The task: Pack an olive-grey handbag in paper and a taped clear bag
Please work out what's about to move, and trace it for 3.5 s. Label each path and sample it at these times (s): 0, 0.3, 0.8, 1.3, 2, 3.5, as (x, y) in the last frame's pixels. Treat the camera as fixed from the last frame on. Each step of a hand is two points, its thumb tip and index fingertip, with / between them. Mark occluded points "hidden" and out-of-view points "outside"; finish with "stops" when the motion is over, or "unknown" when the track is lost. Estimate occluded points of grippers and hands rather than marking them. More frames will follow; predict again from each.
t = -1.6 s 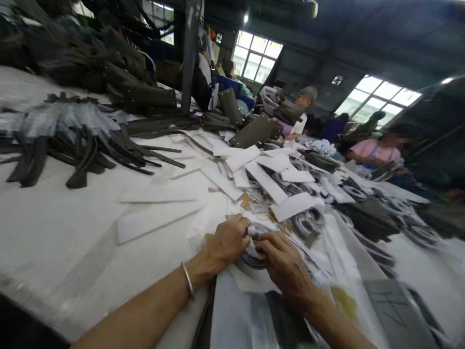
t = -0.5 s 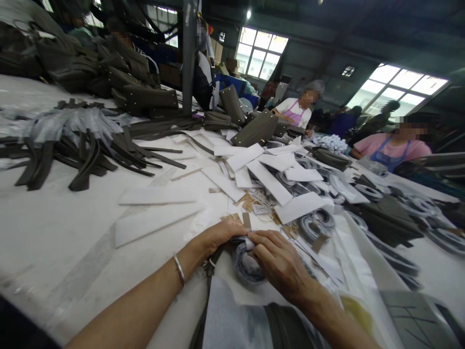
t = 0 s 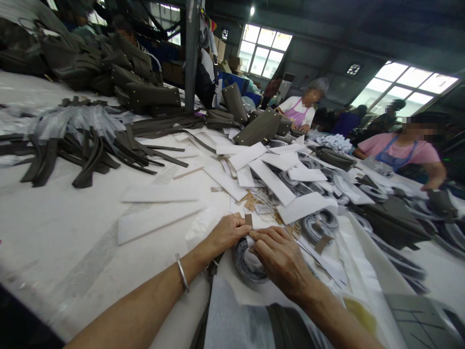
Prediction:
coiled strap in clear wrap: (251, 260) (252, 263) (251, 265) (259, 264) (260, 259) (261, 265)
left hand: (251, 229)/(238, 235) (250, 230)/(239, 237) (250, 234)/(243, 239) (255, 239)/(253, 229) (258, 257)/(262, 246) (259, 254)/(260, 244)
right hand: (254, 248)/(255, 251) (253, 244)/(251, 247) (252, 240)/(256, 244) (254, 248)/(255, 238) (264, 249)/(263, 249) (267, 249)/(263, 248)

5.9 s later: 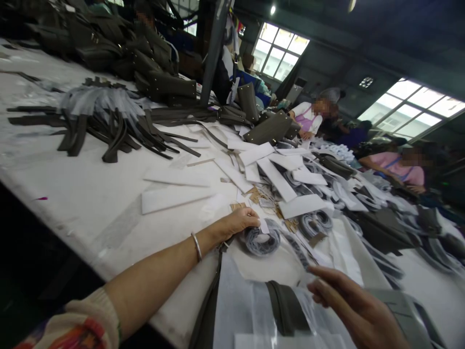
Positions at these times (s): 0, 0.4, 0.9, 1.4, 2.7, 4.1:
left hand: (260, 225)/(259, 221) (260, 225)/(259, 221) (260, 224)/(258, 221) (267, 229)/(259, 221) (266, 224)/(270, 225) (254, 216)/(257, 214)
right hand: (322, 292)/(313, 277) (268, 224)/(274, 209) (265, 226)/(270, 220) (265, 229)/(270, 220) (270, 231)/(258, 206) (259, 228)/(256, 217)

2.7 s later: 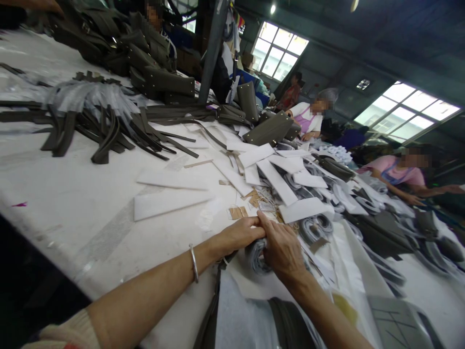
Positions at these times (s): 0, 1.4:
left hand: (268, 233)/(272, 233) (255, 223)/(258, 220)
right hand: (271, 239)/(259, 213) (260, 235)/(256, 223)

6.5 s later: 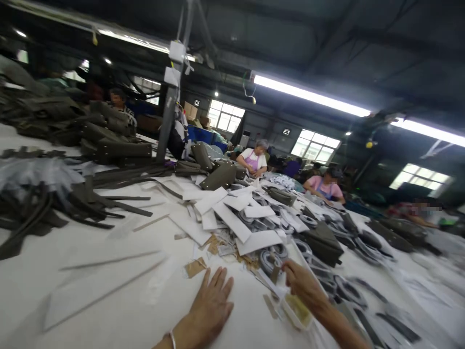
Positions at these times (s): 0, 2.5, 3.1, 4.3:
olive-grey handbag with gold clasp: (322, 243) (330, 219) outside outside
left hand: (230, 306)/(234, 280) (231, 278)/(234, 271) (184, 327)/(192, 281) outside/(210, 341)
right hand: (290, 270)/(286, 278) (358, 164)/(356, 171) (315, 281)/(307, 282) outside

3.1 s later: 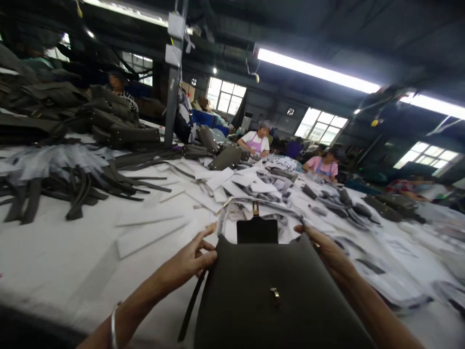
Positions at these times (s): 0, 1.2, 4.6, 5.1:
olive-grey handbag with gold clasp: (275, 291) (252, 277) (240, 273) (240, 273)
left hand: (214, 250)/(213, 231) (216, 294)/(230, 263) unknown
right hand: (304, 227)/(299, 231) (264, 315)/(250, 279) (231, 219)/(229, 219) (258, 210)/(260, 210)

